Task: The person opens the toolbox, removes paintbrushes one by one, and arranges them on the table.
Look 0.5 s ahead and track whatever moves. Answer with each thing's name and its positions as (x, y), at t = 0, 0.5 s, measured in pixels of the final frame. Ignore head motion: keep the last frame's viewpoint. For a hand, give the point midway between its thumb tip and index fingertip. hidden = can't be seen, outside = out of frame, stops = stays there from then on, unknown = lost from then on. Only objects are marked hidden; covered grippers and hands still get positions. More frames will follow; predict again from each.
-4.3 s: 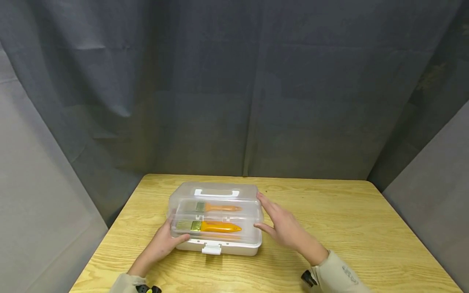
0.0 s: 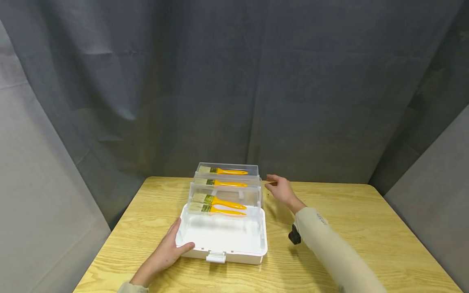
right hand: (272, 179) (259, 165)

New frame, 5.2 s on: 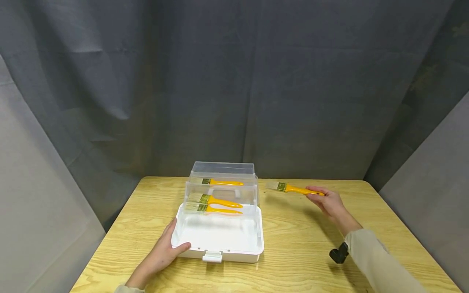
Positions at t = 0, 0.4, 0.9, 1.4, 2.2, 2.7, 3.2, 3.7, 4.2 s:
paintbrush with orange-yellow handle: (295, 189) (295, 196) (296, 201) (290, 211) (281, 217) stops
right hand: (311, 188) (312, 196) (313, 201) (304, 216) (290, 226) (288, 224) (290, 226) (287, 205) (267, 182)

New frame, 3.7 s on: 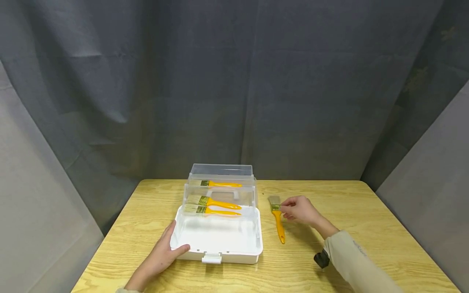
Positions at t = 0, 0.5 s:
right hand: (285, 206) (265, 183)

